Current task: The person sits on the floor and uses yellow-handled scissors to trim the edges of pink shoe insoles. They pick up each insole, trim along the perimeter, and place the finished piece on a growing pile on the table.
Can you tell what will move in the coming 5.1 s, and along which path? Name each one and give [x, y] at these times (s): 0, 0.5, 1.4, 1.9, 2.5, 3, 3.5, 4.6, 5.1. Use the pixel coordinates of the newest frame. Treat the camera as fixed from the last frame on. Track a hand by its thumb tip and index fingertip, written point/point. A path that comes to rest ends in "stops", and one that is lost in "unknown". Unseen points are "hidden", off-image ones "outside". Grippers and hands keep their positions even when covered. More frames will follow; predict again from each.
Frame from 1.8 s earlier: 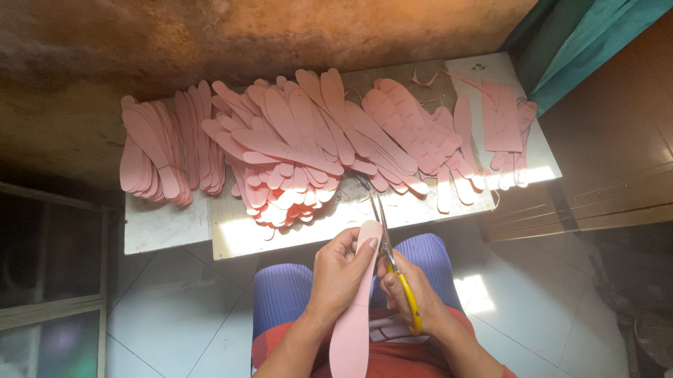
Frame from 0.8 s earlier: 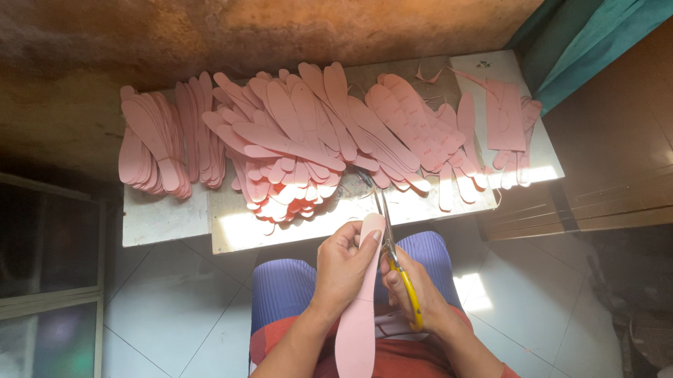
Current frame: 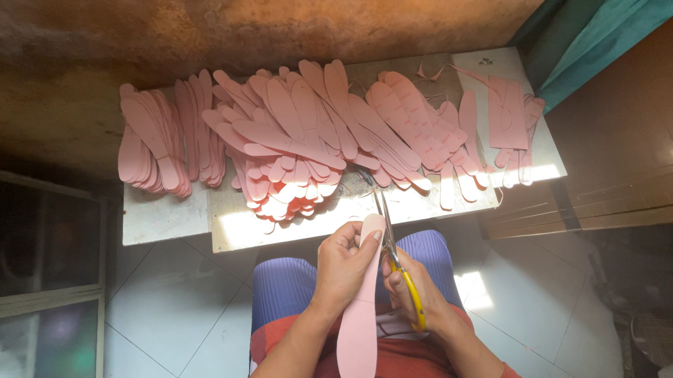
yellow-handled scissors: [394, 259] [395, 259] [400, 259] [402, 262] [404, 262] [403, 262] [402, 260] [417, 228] [389, 262]
pink insole with straight line mark: [362, 300] [362, 301] [359, 301] [361, 306] [347, 304] [344, 303] [336, 301] [312, 236] [290, 234]
left hand: [376, 231]/[378, 232] [377, 232]/[379, 232] [382, 236]/[383, 235] [386, 243]/[388, 241] [382, 245]/[385, 241] [383, 244]/[385, 238] [379, 244]/[381, 237] [383, 236]/[383, 219] [364, 226]/[361, 209]
right hand: [396, 275]/[386, 275] [397, 277]/[384, 270] [399, 274]/[386, 272] [406, 276]/[386, 272] [407, 281]/[385, 267] [399, 281]/[385, 260] [400, 279]/[397, 277] [398, 237]/[397, 247] [386, 279]/[374, 271]

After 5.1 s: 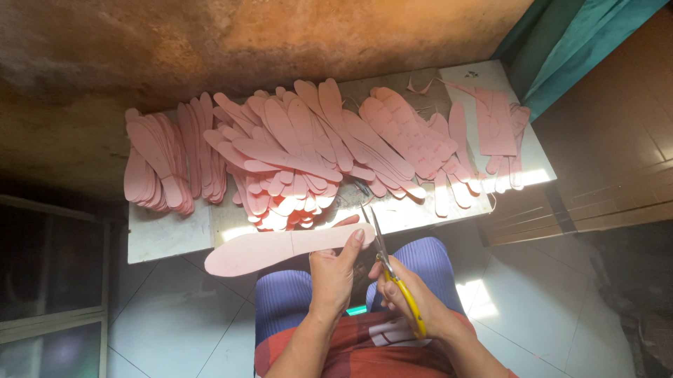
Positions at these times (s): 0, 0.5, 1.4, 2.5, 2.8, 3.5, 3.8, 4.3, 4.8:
yellow-handled scissors: [388, 269] [389, 269] [390, 269] [394, 270] [394, 271] [392, 263] [414, 249] [441, 261] [393, 273]
pink insole with straight line mark: [290, 246] [292, 248] [295, 248] [299, 236] [299, 230] [256, 162] [272, 150] stops
pink insole with curved pen mark: [377, 144] [377, 144] [377, 144] [377, 144] [377, 144] [377, 144] [377, 144] [399, 123] [352, 303]
left hand: [361, 234]/[359, 218] [364, 238]/[361, 223] [368, 238]/[365, 225] [371, 244]/[361, 231] [367, 243]/[357, 231] [287, 193]/[274, 187] [362, 191]/[366, 176] [445, 157]/[444, 139] [366, 245]/[376, 237]
right hand: [385, 285]/[374, 279] [384, 282]/[383, 287] [388, 283]/[385, 287] [390, 286]/[388, 282] [393, 287]/[389, 287] [390, 271]/[387, 285] [414, 254]/[398, 264] [442, 266]/[421, 272] [389, 286]/[379, 283]

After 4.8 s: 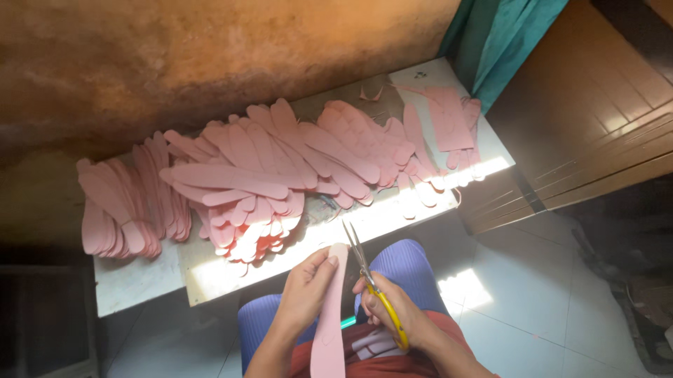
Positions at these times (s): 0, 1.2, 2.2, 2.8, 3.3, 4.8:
yellow-handled scissors: [369, 281] [351, 292] [356, 291] [360, 290] [361, 292] [375, 297]
pink insole with curved pen mark: [329, 320] [327, 340] [327, 340] [318, 346] [317, 348] [297, 353]
left hand: [336, 258]/[347, 249] [328, 273]/[333, 262] [328, 271]/[333, 262] [338, 269]/[341, 271] [338, 272]/[343, 272] [347, 278]/[348, 280]
right hand: [365, 296]/[359, 293] [344, 308]/[342, 296] [349, 305]/[353, 299] [353, 305]/[349, 300] [360, 310]/[360, 308] [373, 318]/[373, 307]

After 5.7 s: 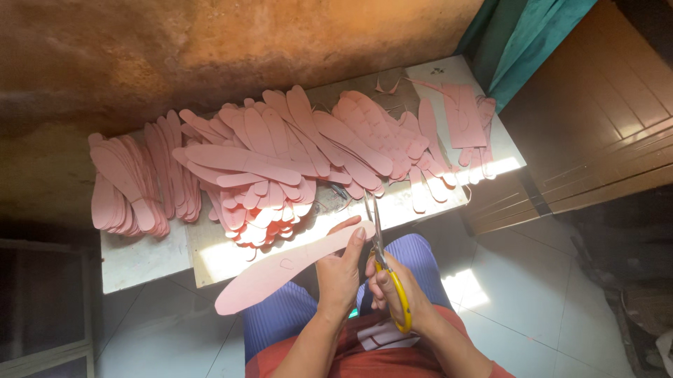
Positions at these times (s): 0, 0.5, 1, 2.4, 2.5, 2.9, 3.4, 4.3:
yellow-handled scissors: [383, 265] [385, 267] [384, 268] [373, 279] stops
pink insole with curved pen mark: [293, 264] [295, 269] [290, 266] [289, 197] [289, 198] [295, 195] stops
left hand: [362, 233]/[359, 219] [365, 239]/[363, 228] [364, 241]/[364, 230] [342, 243]/[343, 234] [343, 243]/[340, 234] stops
right hand: [383, 272]/[369, 273] [393, 281]/[374, 281] [392, 283]/[373, 281] [373, 290]/[365, 294] [372, 291]/[366, 294] [368, 290]/[372, 297] stops

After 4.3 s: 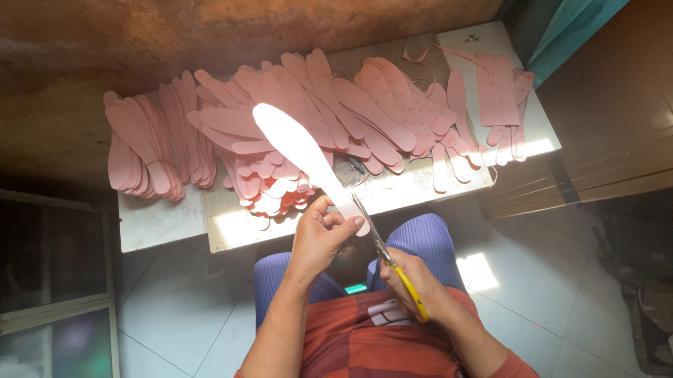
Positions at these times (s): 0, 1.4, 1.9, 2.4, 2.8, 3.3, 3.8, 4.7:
yellow-handled scissors: [388, 259] [393, 234] [423, 176] [391, 202] [379, 250] [380, 254] [381, 254] [394, 239]
pink insole with curved pen mark: [311, 166] [284, 194] [332, 263] [372, 281] [375, 285] [380, 289] [379, 290] [236, 119]
left hand: [360, 219]/[352, 206] [357, 208]/[351, 201] [348, 224]/[345, 204] [356, 215]/[354, 197] [355, 219]/[351, 204] [355, 222]/[350, 210] [353, 223]/[349, 212] [308, 149]/[317, 144]
right hand: [379, 268]/[386, 275] [376, 248]/[380, 249] [384, 199]/[399, 188] [386, 206]/[375, 213] [368, 258]/[362, 248] [373, 261]/[360, 251] [373, 260]/[362, 258] [385, 245]/[387, 254]

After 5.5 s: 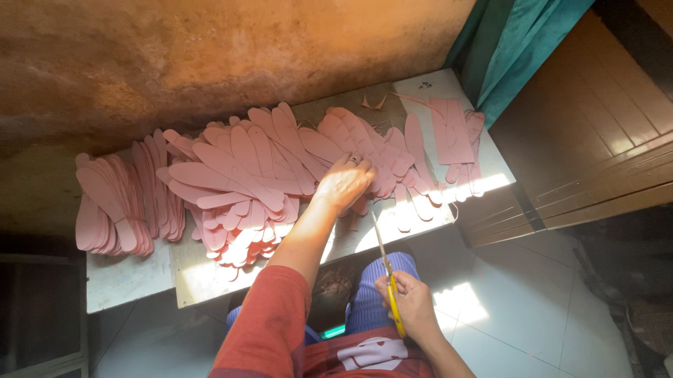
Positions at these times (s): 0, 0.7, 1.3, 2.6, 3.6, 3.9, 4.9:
yellow-handled scissors: [389, 275] [415, 264] [352, 299] [343, 304] [348, 304] [351, 305] [360, 313]
pink insole with faint line mark: [335, 154] [355, 132] [314, 342] [316, 353] [308, 357] [306, 356] [286, 364]
left hand: [373, 177]/[378, 170] [406, 149]/[402, 135] [324, 271]/[328, 261] [319, 279]/[323, 272] [329, 281]/[331, 278] [330, 283]/[331, 278] [333, 294]/[335, 291]
right hand: [377, 284]/[377, 286] [406, 267]/[396, 265] [347, 312]/[337, 302] [337, 317]/[341, 322] [345, 322]/[347, 318] [348, 322]/[354, 321] [356, 331]/[360, 324]

